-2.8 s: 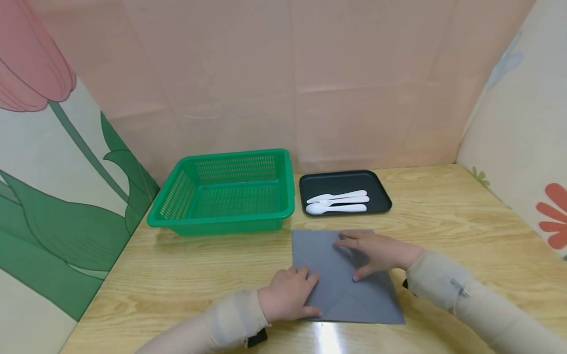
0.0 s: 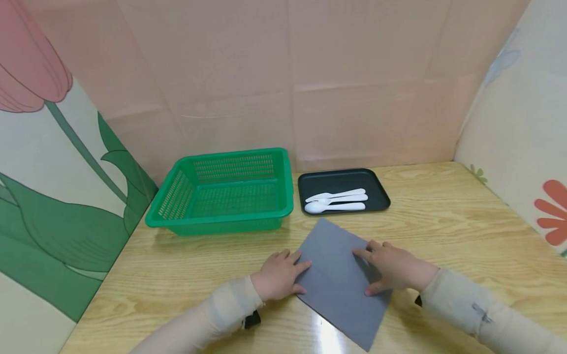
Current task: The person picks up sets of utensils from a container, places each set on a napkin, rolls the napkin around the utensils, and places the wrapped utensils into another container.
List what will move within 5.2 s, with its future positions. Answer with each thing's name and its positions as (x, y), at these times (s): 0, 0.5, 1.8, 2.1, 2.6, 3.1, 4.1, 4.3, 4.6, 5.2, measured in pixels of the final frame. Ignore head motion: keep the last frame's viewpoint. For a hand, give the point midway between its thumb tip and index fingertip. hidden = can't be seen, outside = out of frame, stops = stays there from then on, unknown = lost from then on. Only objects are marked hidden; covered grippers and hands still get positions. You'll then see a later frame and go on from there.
right hand: (370, 275) (370, 275) (365, 276) (366, 276) (365, 277) (366, 275) (363, 221) (361, 216) (357, 211) (351, 208)

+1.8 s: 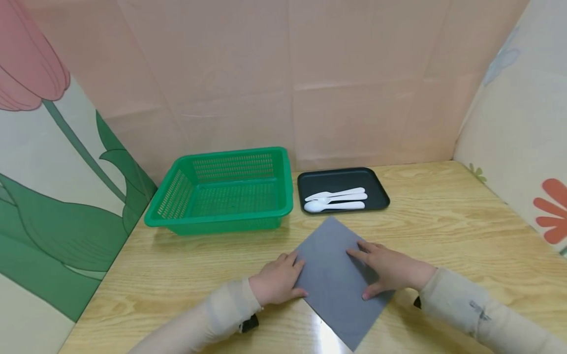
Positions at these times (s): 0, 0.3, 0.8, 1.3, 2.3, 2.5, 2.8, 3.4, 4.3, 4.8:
right hand: (365, 275) (365, 275) (365, 276) (366, 275) (362, 220) (360, 215) (357, 210) (350, 208) stops

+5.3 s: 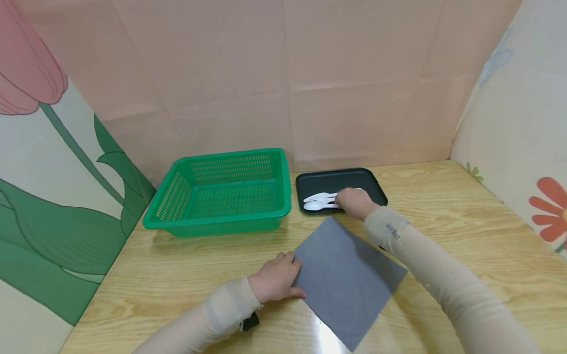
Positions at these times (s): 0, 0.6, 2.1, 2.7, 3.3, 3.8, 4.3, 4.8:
white plastic spoon: (333, 206) (334, 202) (338, 195) (342, 195) (345, 197) (347, 199) (348, 202) (348, 203)
right hand: (349, 208) (350, 205) (357, 199) (367, 199) (368, 201) (365, 204) (365, 207) (365, 210)

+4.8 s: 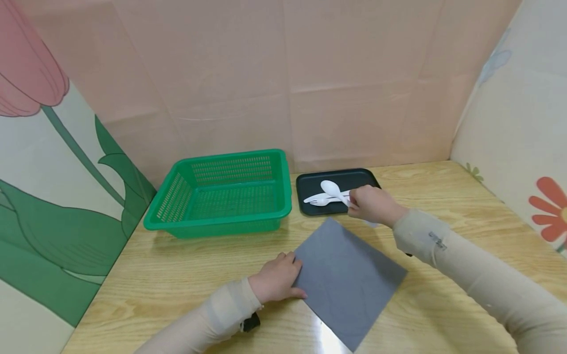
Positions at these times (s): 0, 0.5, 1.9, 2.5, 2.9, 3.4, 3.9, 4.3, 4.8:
white plastic spoon: (348, 204) (349, 206) (348, 214) (347, 216) (346, 219) (344, 222) (343, 226) (342, 230) (338, 235)
right hand: (365, 210) (364, 211) (360, 221) (358, 223) (356, 224) (354, 227) (354, 231) (353, 235) (348, 240)

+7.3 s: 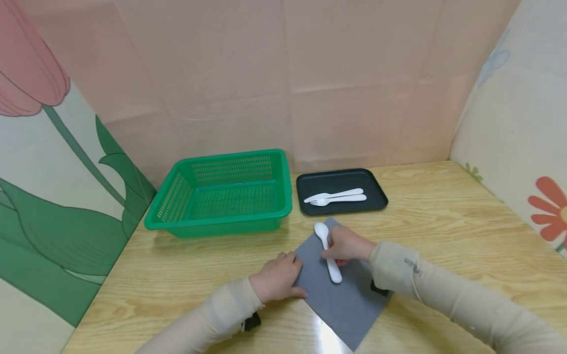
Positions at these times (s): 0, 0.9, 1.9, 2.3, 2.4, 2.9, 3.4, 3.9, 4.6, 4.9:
right hand: (339, 258) (339, 258) (340, 260) (340, 260) (340, 260) (340, 259) (340, 258) (340, 253) (342, 238) (348, 227)

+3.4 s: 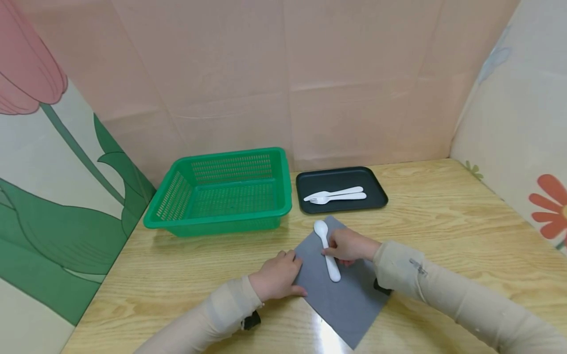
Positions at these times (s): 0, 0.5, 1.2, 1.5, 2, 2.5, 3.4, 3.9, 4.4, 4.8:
right hand: (339, 256) (340, 252) (342, 237) (347, 225) (355, 213) (361, 201) (356, 198) stops

